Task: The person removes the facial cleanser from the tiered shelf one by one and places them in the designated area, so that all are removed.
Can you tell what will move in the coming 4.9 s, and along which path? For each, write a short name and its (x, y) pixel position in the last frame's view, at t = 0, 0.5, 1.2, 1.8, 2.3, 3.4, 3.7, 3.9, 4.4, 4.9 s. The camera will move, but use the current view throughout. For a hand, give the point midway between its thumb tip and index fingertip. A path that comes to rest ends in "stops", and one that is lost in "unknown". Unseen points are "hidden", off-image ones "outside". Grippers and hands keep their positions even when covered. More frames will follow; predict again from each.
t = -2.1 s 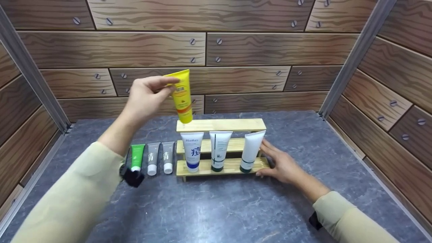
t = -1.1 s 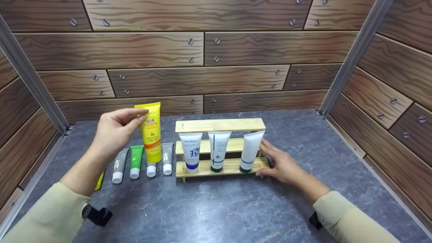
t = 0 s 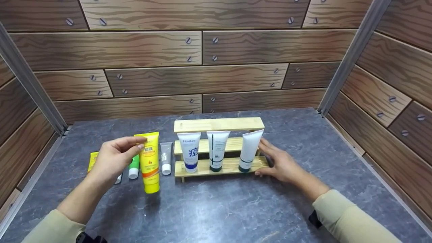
yellow cleanser tube with orange stripe: (150, 163) (152, 174) (158, 189) (162, 197) (163, 201) (164, 206) stops
left hand: (153, 145) (156, 154) (164, 167) (168, 175) (169, 179) (172, 184) stops

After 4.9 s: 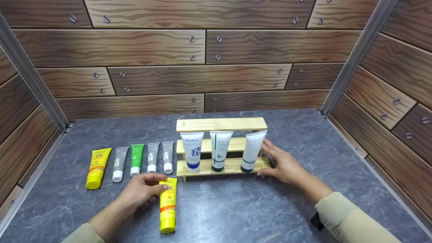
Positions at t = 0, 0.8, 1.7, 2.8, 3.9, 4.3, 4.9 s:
left hand: (176, 185) (174, 186) (172, 187) (181, 152) (203, 150) (202, 150) (196, 147)

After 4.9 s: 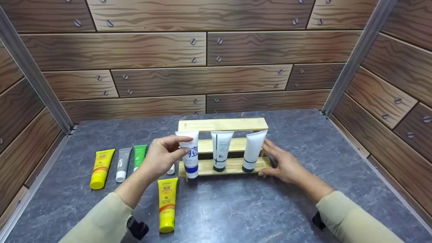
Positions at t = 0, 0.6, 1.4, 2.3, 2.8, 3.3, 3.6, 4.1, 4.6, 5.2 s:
white cleanser tube with blue band: (190, 155) (175, 152) (154, 152) (144, 170) (144, 180) (143, 189) (142, 194) (142, 199) (142, 203) (141, 207)
left hand: (198, 148) (183, 144) (161, 142) (153, 154) (155, 162) (154, 171) (154, 175) (154, 180) (154, 184) (155, 188)

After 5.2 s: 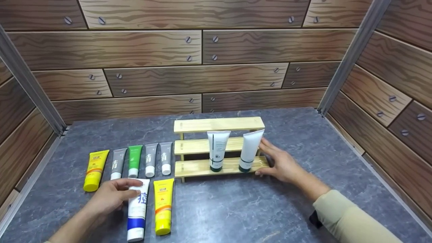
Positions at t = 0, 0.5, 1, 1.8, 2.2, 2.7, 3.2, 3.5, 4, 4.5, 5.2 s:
white cleanser tube with blue band: (137, 209) (138, 211) (140, 211) (140, 211) (140, 211) (139, 211) (138, 211) (136, 211) (134, 211) (132, 187) (132, 187)
left hand: (151, 190) (152, 192) (154, 191) (154, 190) (155, 190) (153, 191) (150, 191) (149, 191) (144, 189) (155, 177) (210, 156)

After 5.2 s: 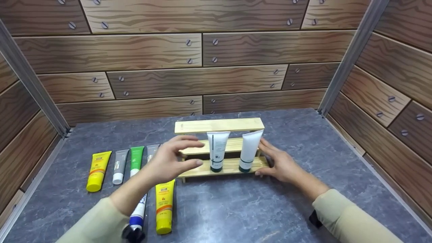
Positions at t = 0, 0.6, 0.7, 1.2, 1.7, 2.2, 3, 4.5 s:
white cleanser tube with green cross lines and cap: (217, 152) (217, 152) (217, 152) (218, 151) (215, 156) (197, 161) (150, 166) (109, 208)
left hand: (210, 156) (227, 152) (228, 152) (227, 149) (222, 148) (203, 151) (155, 150) (123, 184)

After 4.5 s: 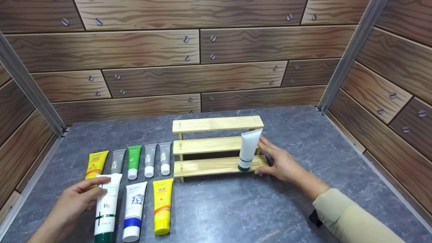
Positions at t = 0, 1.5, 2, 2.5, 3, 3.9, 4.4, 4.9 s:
white cleanser tube with green cross lines and cap: (107, 209) (107, 215) (108, 215) (108, 216) (107, 216) (102, 216) stops
left hand: (121, 184) (123, 193) (124, 193) (125, 193) (125, 192) (117, 193) (125, 180) (166, 166)

